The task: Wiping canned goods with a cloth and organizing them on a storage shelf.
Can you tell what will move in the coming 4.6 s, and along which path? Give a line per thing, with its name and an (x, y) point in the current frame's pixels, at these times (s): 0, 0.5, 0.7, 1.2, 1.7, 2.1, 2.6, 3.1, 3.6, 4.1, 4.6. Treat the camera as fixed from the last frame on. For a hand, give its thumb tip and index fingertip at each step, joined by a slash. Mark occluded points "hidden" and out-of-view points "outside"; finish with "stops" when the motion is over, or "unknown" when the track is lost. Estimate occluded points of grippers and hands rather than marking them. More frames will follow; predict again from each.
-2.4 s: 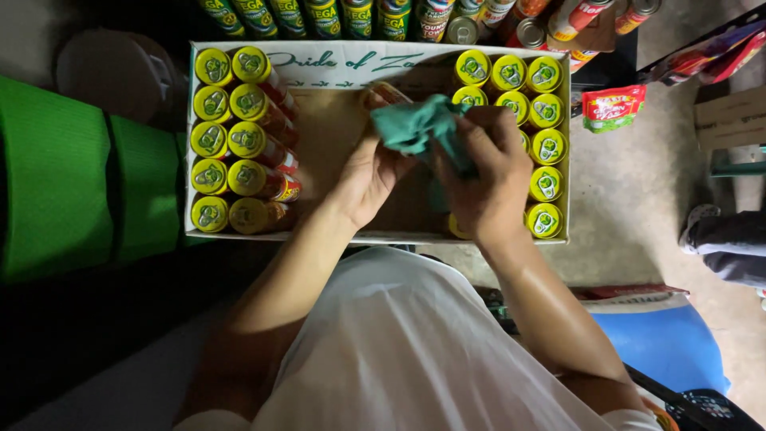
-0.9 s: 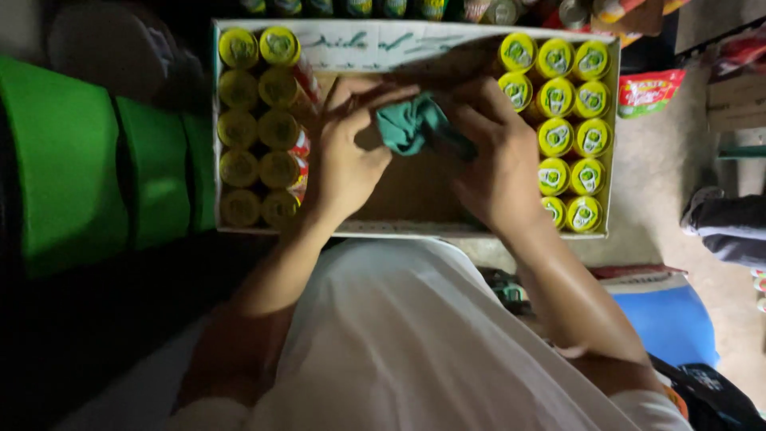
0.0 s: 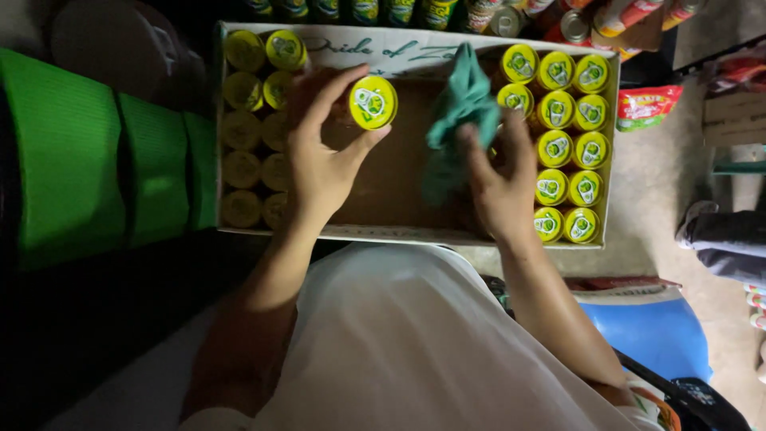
green cloth: (461, 120) (362, 122) (362, 122) (362, 122) (362, 122) (362, 122) (362, 122) (362, 122) (362, 122) (362, 122) (383, 84)
red and yellow sardine can: (372, 103) (383, 116) (396, 124) (399, 136) (402, 105) outside outside outside outside outside hidden
left hand: (389, 127)/(364, 70) (391, 133)/(366, 81) (370, 118)/(379, 88) (370, 130)/(401, 119) (406, 130)/(398, 96) outside outside outside outside outside outside
right hand: (461, 134)/(475, 110) (417, 161)/(423, 120) (418, 163)/(421, 122) (425, 172)/(425, 141) (423, 159)/(427, 126) outside outside outside outside outside (379, 117)/(377, 78)

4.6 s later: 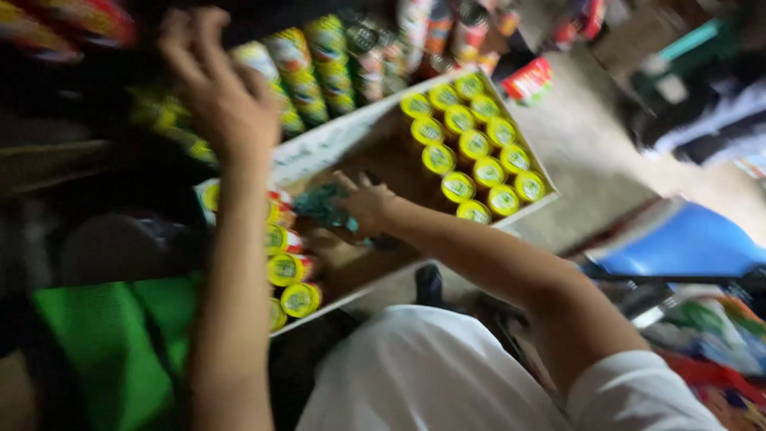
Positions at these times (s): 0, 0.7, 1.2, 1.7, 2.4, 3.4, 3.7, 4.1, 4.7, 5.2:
green cloth: (326, 206) (508, 102) (485, 160) (486, 158) (438, 126) (424, 158) (424, 161) (415, 171) (396, 205) (418, 200)
red and yellow sardine can: (473, 214) (473, 214) (464, 232) (445, 204) hidden (396, 143) (406, 155) (390, 169) (374, 189) (375, 179)
left hand: (245, 73)/(219, 17) (458, 211)/(418, 194) (442, 240)/(432, 256) (405, 226)/(430, 197) (390, 155)/(416, 139) (380, 147)/(400, 133) (399, 173)/(397, 157) (379, 184)/(391, 168) (360, 190)/(391, 171) (371, 185)/(390, 181)
right hand: (341, 225)/(324, 198) (546, 122)/(520, 116) (504, 142)/(476, 159) (490, 136)/(462, 148) (428, 161)/(430, 113) (428, 190)/(450, 144) (430, 172)/(434, 146) (422, 175)/(426, 150) (417, 226)/(417, 180) (417, 226)/(418, 184)

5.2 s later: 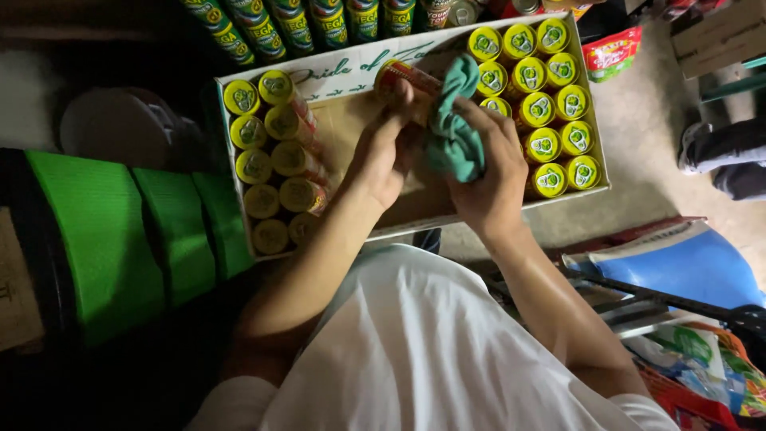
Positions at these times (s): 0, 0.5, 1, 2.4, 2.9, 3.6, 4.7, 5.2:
green cloth: (455, 126) (439, 141) (449, 158) (446, 130) (425, 146) (411, 152) stops
red and yellow sardine can: (408, 89) (401, 83) (390, 79) (408, 112) (391, 106) (376, 112) (357, 132) (317, 21)
left hand: (399, 96)/(421, 99) (391, 90)/(414, 77) (397, 101)/(388, 66) (402, 137)/(413, 77) (395, 128)/(389, 71) (388, 133)/(362, 92) (326, 129)/(349, 87) (305, 75)/(285, 22)
right hand: (438, 158)/(458, 108) (428, 168)/(443, 120) (454, 189)/(462, 134) (438, 171)/(449, 109) (429, 180)/(425, 123) (416, 151)/(421, 119) (369, 167)/(369, 135) (330, 69)/(334, 29)

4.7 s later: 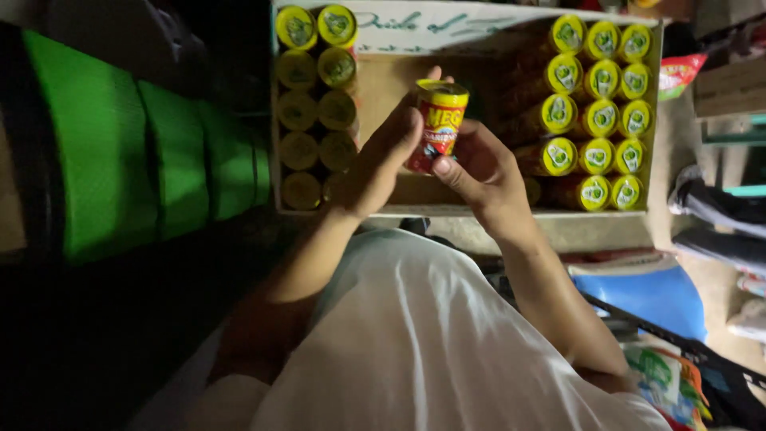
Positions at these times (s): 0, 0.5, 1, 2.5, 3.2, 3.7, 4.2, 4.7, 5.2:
green cloth: (475, 156) (475, 156) (475, 156) (475, 156) (467, 157) (519, 166) (633, 199) (626, 169) (464, 133)
red and yellow sardine can: (437, 125) outside outside outside hidden hidden hidden hidden hidden
red and yellow sardine can: (529, 192) hidden hidden hidden hidden hidden hidden (497, 171) (460, 88)
left hand: (411, 115)/(435, 73) (416, 53)/outside outside outside outside (500, 41)/(476, 21) (520, 214)/(518, 188) (432, 150)/(448, 142) (401, 82)/(451, 89)
right hand: (437, 163)/(439, 128) (442, 54)/(452, 10) outside outside (446, 118)/(452, 87) (514, 194)/(533, 118) (672, 226)/(692, 192) (630, 200)/(674, 152) (432, 173)/(455, 95)

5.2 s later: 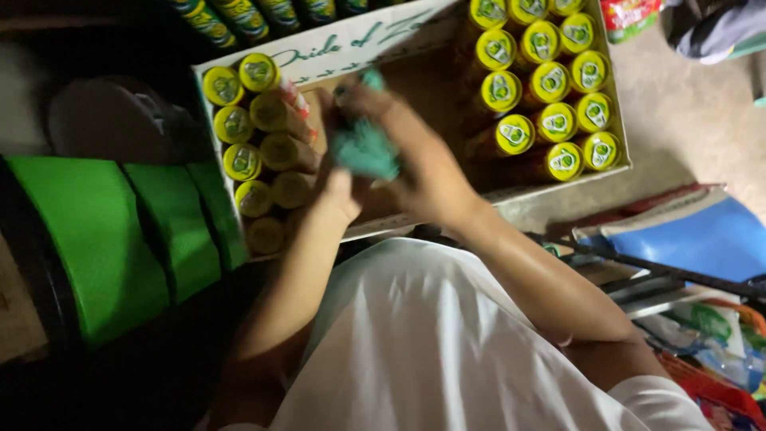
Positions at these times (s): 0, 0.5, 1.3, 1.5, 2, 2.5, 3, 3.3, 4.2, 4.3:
green cloth: (365, 138) (370, 115) (417, 112) (427, 123) (438, 135) (372, 155) (372, 125) (374, 161) (488, 122) (472, 140)
red and yellow sardine can: (347, 98) (366, 92) (396, 81) (401, 83) (401, 81) (368, 87) (351, 88) (340, 88) (427, 94) (426, 84)
left hand: (319, 101)/(376, 90) (339, 105)/(370, 86) (370, 100)/(385, 76) (383, 96)/(393, 70) (375, 90)/(390, 56) (339, 99)/(348, 71) (328, 120)/(360, 86) (301, 82)/(346, 65) (415, 102)/(429, 81) (416, 99)/(421, 80)
right hand: (363, 178)/(350, 105) (367, 157)/(340, 103) (405, 135)/(421, 71) (406, 139)/(433, 72) (435, 150)/(448, 73) (382, 182)/(373, 109) (364, 157)/(371, 103) (373, 183)/(386, 124) (475, 139)/(493, 91) (477, 152)/(487, 102)

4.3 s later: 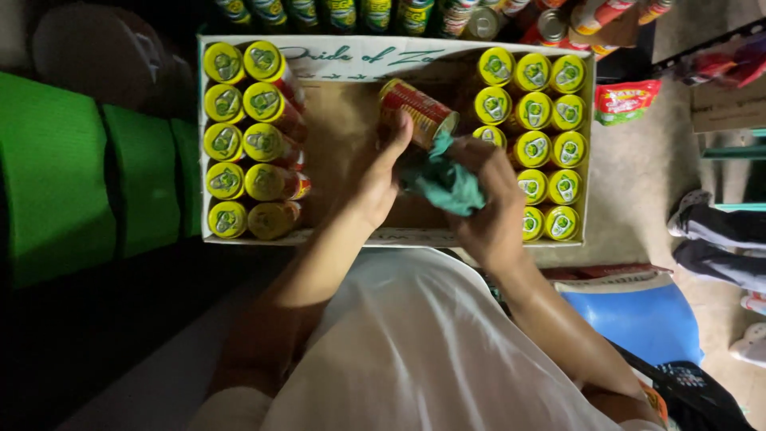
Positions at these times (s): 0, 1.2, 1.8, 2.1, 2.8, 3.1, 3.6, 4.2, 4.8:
green cloth: (443, 177) (401, 146) (371, 152) (394, 172) (355, 165) (355, 165) (355, 165) (355, 165) (387, 128)
red and yellow sardine can: (416, 114) (347, 73) (343, 112) (369, 106) (345, 101) (329, 103) outside outside hidden
left hand: (404, 125)/(414, 108) (359, 115)/(351, 68) (353, 132)/(364, 88) (364, 130)/(375, 75) (317, 103)/(327, 58) (293, 97)/(307, 58) outside outside (358, 63)/(361, 29)
right hand: (445, 189)/(463, 147) (392, 187)/(394, 123) (368, 175)/(361, 109) (397, 203)/(379, 140) (366, 166)/(371, 115) (331, 137)/(344, 86) outside outside (372, 175)/(363, 146)

